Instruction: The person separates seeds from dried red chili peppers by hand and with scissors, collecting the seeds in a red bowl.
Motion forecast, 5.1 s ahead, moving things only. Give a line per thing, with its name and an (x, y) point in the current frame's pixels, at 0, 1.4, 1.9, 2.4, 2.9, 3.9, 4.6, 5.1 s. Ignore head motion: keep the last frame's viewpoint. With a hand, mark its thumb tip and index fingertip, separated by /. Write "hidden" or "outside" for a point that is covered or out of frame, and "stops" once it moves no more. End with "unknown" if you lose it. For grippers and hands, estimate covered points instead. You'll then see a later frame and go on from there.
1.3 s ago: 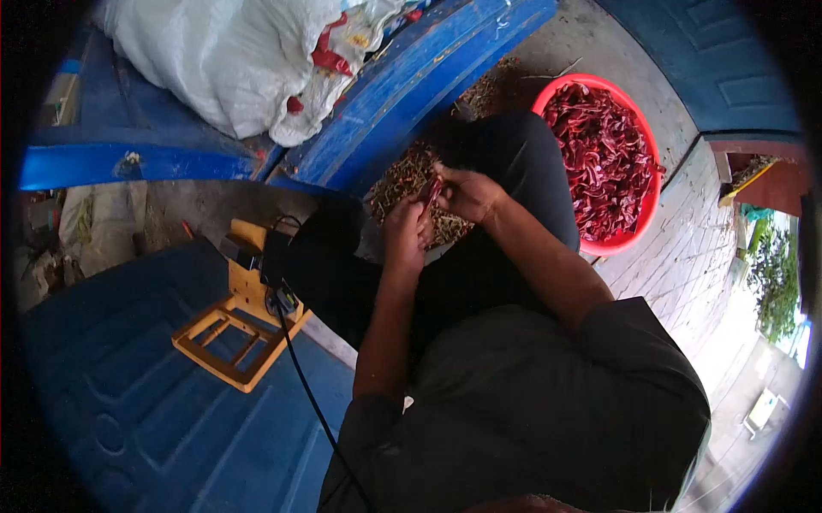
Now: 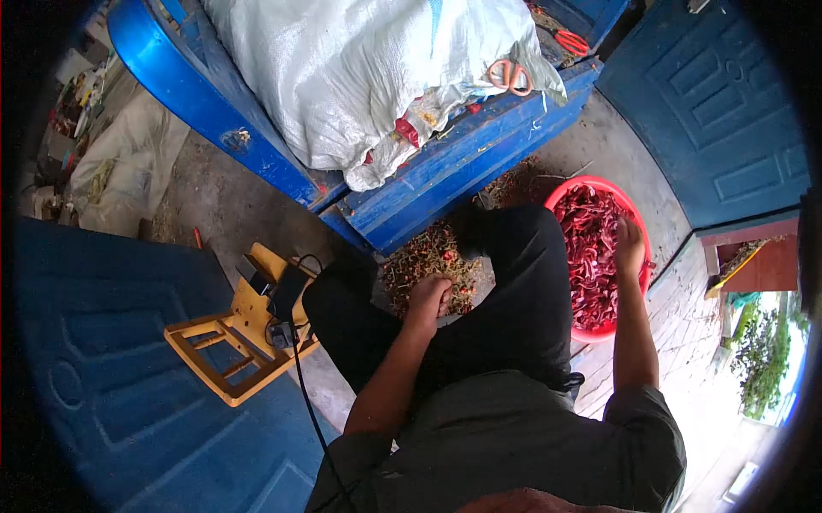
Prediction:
dried red chili pepper: (407, 131) (430, 161) (432, 207) (433, 247) (434, 280) (445, 277) (448, 265) (418, 272)
left hand: (447, 281)/(452, 282) (435, 287)/(440, 289) (430, 285)/(439, 288) (419, 284)/(431, 285) (430, 282)/(437, 279) (447, 284)/(451, 284) (447, 275)/(450, 274) (418, 282)/(416, 284)
right hand: (622, 222)/(624, 218) (418, 171)/(421, 160) (441, 310)/(434, 304) (427, 309)/(423, 297) (433, 274)/(435, 281) (452, 260)/(452, 268) (458, 244)/(454, 252) (464, 240)/(467, 238)

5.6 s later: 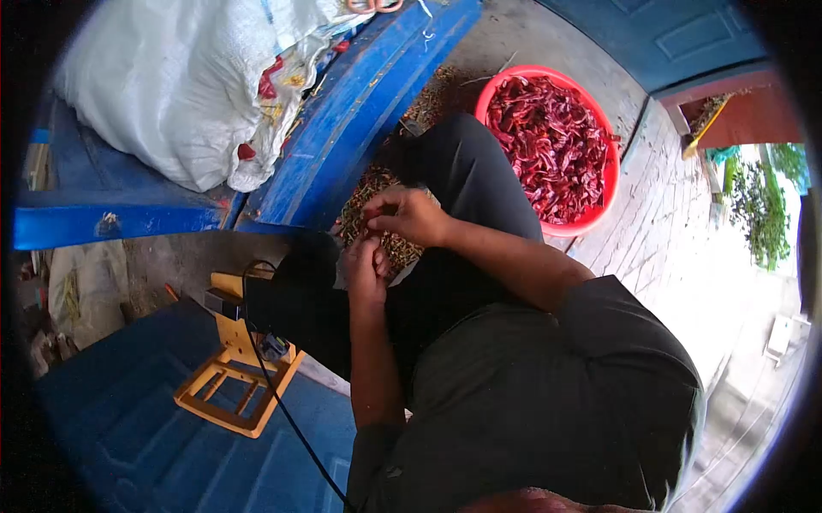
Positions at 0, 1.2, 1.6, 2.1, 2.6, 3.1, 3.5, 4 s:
dried red chili pepper: (267, 86) (273, 79) (314, 131) (385, 261) (367, 259) (373, 247) (372, 255) (373, 242)
left hand: (373, 237)/(376, 233) (369, 249)/(373, 243) (374, 246)/(379, 239) (374, 242)/(380, 237) (347, 243)/(356, 236) (359, 243)/(368, 242) (358, 246)/(363, 245) (359, 238)/(364, 235)
right hand: (379, 224)/(373, 213) (262, 94)/(261, 79) (314, 133)/(307, 115) (397, 256)/(380, 249) (369, 271)/(362, 254) (370, 245)/(371, 230) (366, 238)/(365, 241) (365, 224)/(367, 229)

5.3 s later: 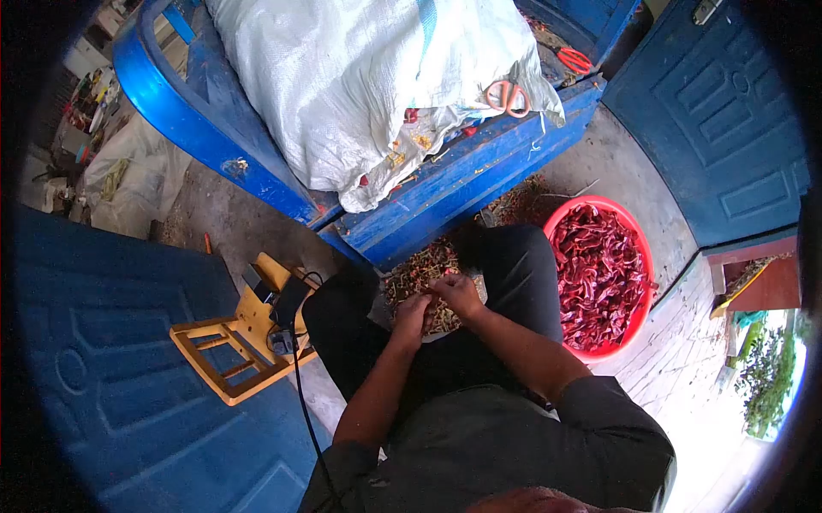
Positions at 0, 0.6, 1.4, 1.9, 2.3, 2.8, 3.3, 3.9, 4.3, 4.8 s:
dried red chili pepper: (432, 298) (429, 301) (518, 250) hidden hidden hidden hidden hidden hidden hidden
dried red chili pepper: (363, 180) (363, 180) (363, 180) (370, 178) (375, 176) (400, 189) (423, 281) (416, 318) (428, 303) (417, 297)
left hand: (427, 295)/(433, 298) (425, 303)/(430, 305) (429, 301)/(434, 300) (427, 305)/(431, 304) (418, 304)/(423, 305) (425, 305)/(429, 304) (419, 303)/(425, 303) (403, 299)/(418, 302) (417, 294)/(429, 300) (415, 298)/(422, 300)
right hand: (431, 285)/(432, 290) (467, 250)/(463, 255) (535, 239)/(536, 234) (392, 214)/(393, 199) (380, 188)/(379, 173) (399, 199)/(399, 176) (424, 270)/(420, 261) (416, 327)/(409, 311) (428, 307)/(434, 298) (426, 292)/(422, 297)

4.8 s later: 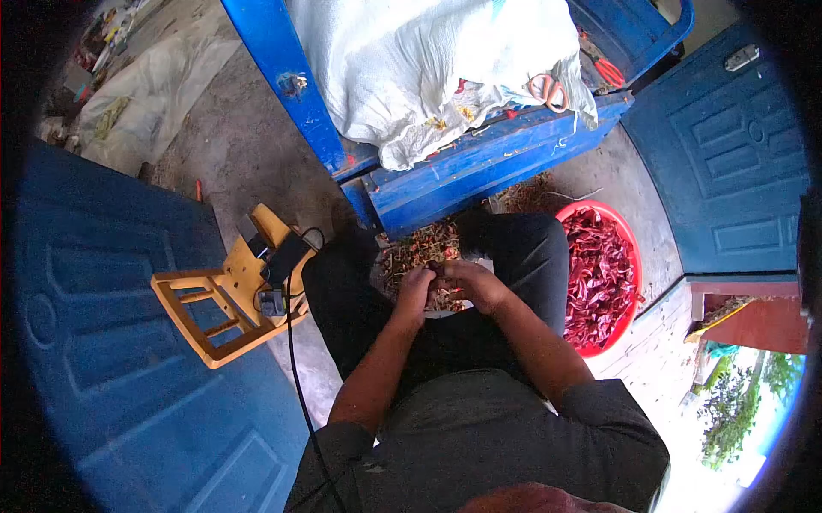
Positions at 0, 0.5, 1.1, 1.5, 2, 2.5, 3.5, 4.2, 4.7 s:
dried red chili pepper: (434, 269) (440, 265) (454, 260) (452, 262) (431, 254) (443, 258) hidden hidden hidden
dried red chili pepper: (461, 86) (461, 86) (461, 86) (461, 86) (461, 86) (461, 86) hidden (483, 187) (429, 307)
left hand: (432, 270)/(438, 273) (441, 264)/(446, 269) (455, 269)/(450, 272) (451, 269)/(448, 270) (427, 261)/(423, 265) (443, 270)/(445, 269) (434, 273)/(436, 270) (441, 274)/(444, 273) (427, 270)/(436, 273)
right hand: (449, 264)/(440, 270) (448, 259)/(451, 262) (473, 246)/(470, 253) (467, 247)/(471, 257) (478, 242)/(473, 248) (470, 255)/(470, 244) (459, 82)/(465, 76) (508, 188)/(505, 179) (446, 298)/(443, 291)

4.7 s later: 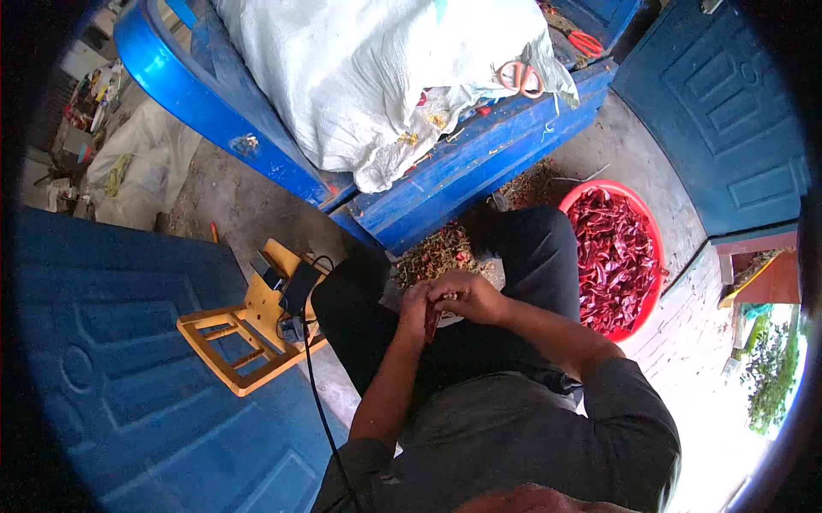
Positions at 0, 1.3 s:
dried red chili pepper: (432, 318) (442, 291)
right hand: (442, 308)/(438, 302) (448, 275)/(447, 272)

